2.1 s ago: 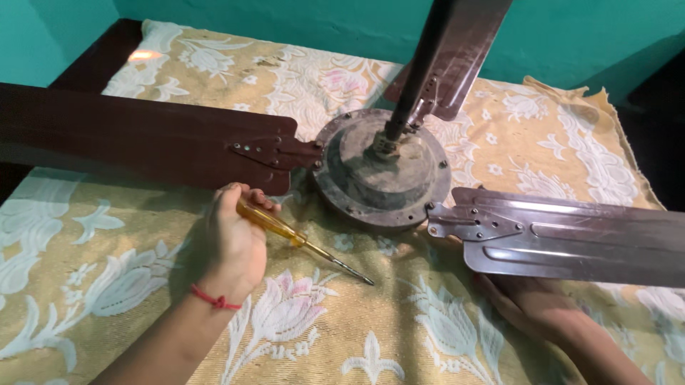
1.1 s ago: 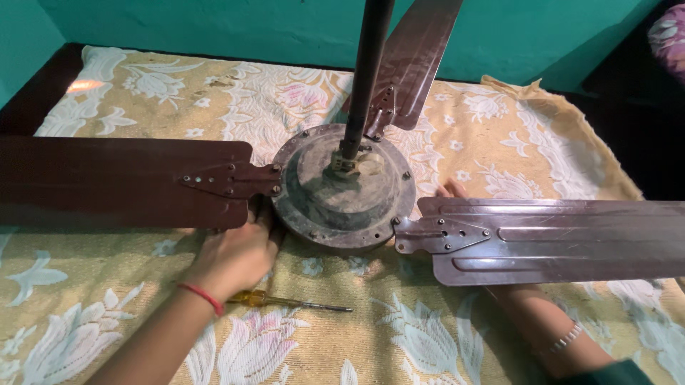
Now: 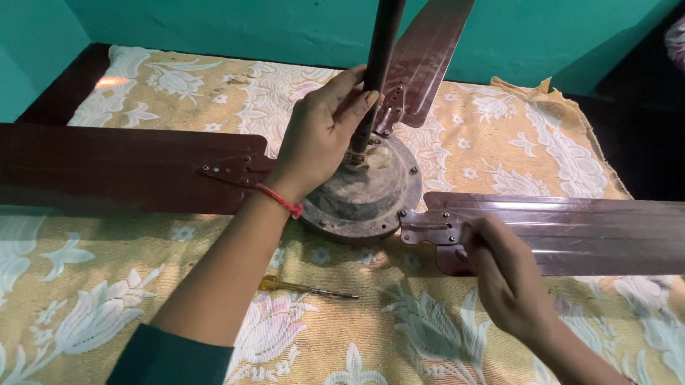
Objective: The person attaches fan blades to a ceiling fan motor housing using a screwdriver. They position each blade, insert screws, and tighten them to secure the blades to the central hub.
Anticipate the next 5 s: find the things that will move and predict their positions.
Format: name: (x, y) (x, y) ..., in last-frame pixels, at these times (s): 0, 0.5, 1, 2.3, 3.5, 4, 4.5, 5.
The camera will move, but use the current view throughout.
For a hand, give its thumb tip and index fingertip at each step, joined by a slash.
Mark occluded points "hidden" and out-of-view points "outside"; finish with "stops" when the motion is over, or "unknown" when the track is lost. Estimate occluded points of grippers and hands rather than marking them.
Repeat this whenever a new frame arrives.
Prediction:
ceiling fan with motor housing and downrod: (356, 184) (352, 187) (350, 179) (355, 175) (356, 177) (354, 171) stops
glossy brown fan blade: (562, 235) (561, 229) (563, 227) (542, 107) (581, 194) (584, 181) (580, 222) (574, 215)
left hand: (373, 97)/(376, 69) (372, 161)/(366, 110) (369, 170)/(362, 129) (396, 235)/(342, 114) (400, 224)/(344, 118) (403, 224)/(345, 120) stops
right hand: (479, 246)/(466, 246) (418, 256)/(426, 198) (401, 267)/(426, 184) (474, 231)/(427, 142) (437, 230)/(460, 167) (473, 243)/(459, 151) (455, 249)/(462, 168) (468, 248)/(463, 159)

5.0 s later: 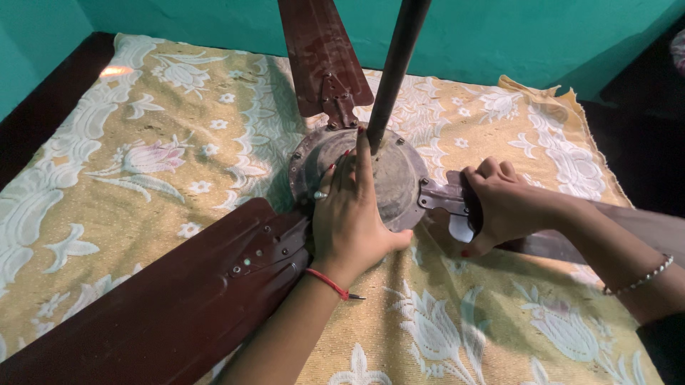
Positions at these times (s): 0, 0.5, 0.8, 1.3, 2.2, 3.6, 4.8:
yellow-handled screwdriver: (355, 297) (355, 297) (355, 297) (355, 297) hidden (379, 138) (455, 113)
left hand: (410, 234)/(354, 128) (407, 233)/(353, 130) (409, 233)/(354, 130) (408, 217)/(358, 139) (377, 292)/(388, 272) (423, 180)/(431, 148) (471, 132)/(453, 94)
right hand: (470, 262)/(467, 172) (471, 263)/(469, 175) (469, 266)/(469, 174) (471, 192)/(455, 180) (434, 204)/(428, 191) (430, 210)/(423, 197) (432, 210)/(425, 200)

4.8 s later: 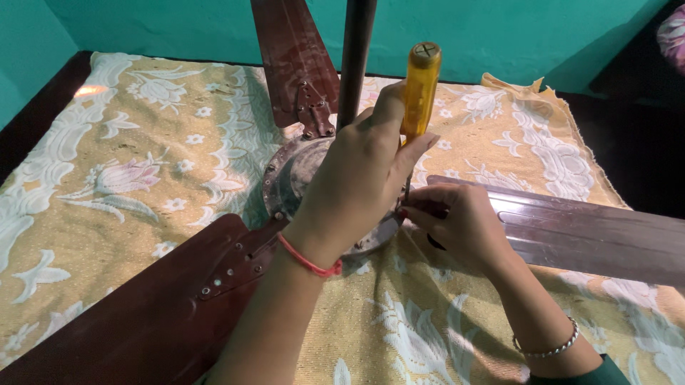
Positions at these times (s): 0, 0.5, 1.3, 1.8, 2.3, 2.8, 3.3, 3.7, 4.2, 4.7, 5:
yellow-handled screwdriver: (415, 120) (415, 121) (415, 124) (421, 129) (425, 130) (411, 111) (419, 127) (423, 128) (422, 129) (439, 110) (446, 127)
left hand: (432, 139)/(411, 100) (434, 130)/(400, 50) (418, 136)/(414, 65) (452, 135)/(442, 66) (451, 135)/(443, 76) (430, 118)/(410, 54) (446, 137)/(432, 81) (448, 139)/(440, 81) (449, 125)/(440, 67) (491, 89)/(470, 25) (497, 92)/(474, 43)

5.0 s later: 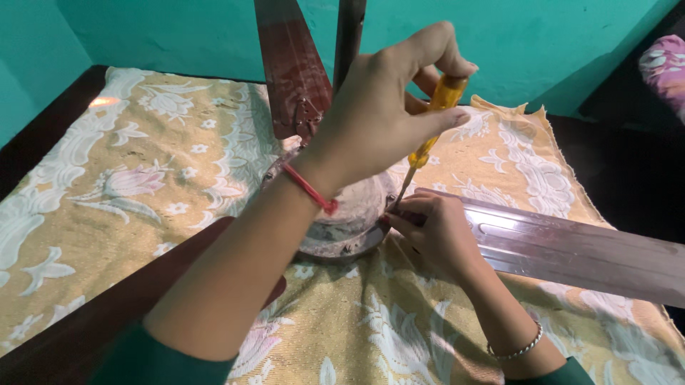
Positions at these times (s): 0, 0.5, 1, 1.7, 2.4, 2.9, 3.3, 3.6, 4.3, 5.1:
yellow-handled screwdriver: (427, 143) (427, 151) (444, 150) (431, 138) (428, 144) (430, 131) (432, 132) (436, 134) (438, 134) (436, 142)
left hand: (474, 115)/(453, 73) (483, 116)/(456, 93) (500, 123)/(498, 93) (480, 101)/(488, 64) (476, 89)/(472, 61) (478, 94)/(486, 50) (471, 96)/(478, 56) (477, 97)/(477, 58) (496, 92)/(484, 74) (495, 87)/(486, 77)

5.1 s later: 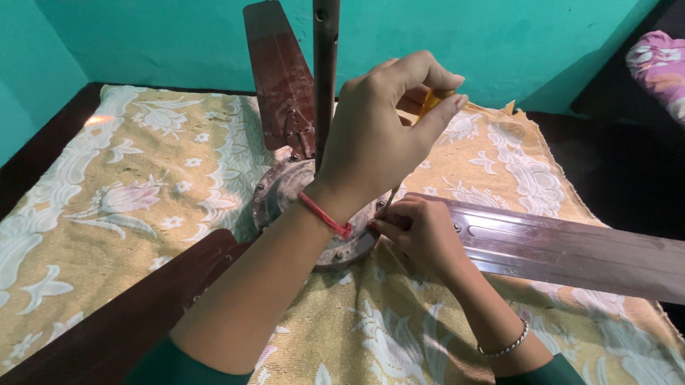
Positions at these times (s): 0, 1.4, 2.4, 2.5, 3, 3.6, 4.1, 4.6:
left hand: (462, 97)/(452, 87) (445, 102)/(443, 70) (444, 97)/(435, 72) (445, 103)/(433, 77) (445, 105)/(430, 85) (445, 106)/(422, 79) (448, 109)/(442, 76) (445, 104)/(434, 63)
right hand: (376, 226)/(381, 219) (378, 228)/(380, 220) (378, 228)/(381, 220) (378, 228)/(381, 219) (380, 229)/(381, 215) (415, 293)/(398, 195) (411, 287)/(402, 192) (410, 286)/(401, 194)

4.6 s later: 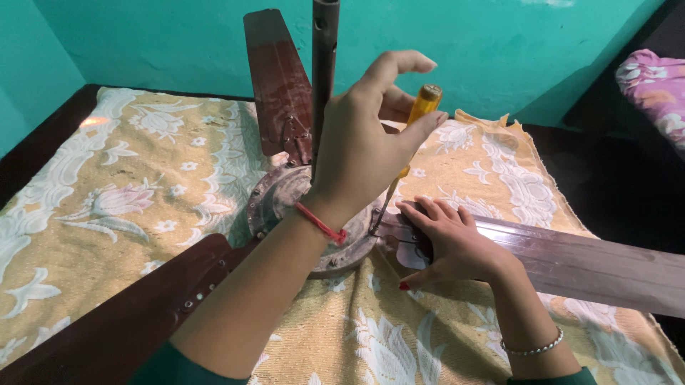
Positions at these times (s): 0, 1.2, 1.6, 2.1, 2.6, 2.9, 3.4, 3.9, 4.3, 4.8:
left hand: (441, 115)/(431, 75) (446, 116)/(433, 91) (448, 109)/(444, 88) (448, 114)/(448, 85) (449, 122)/(453, 81) (445, 120)/(439, 89) (437, 113)/(433, 81) (436, 122)/(434, 75) (440, 121)/(438, 80) (437, 128)/(432, 83)

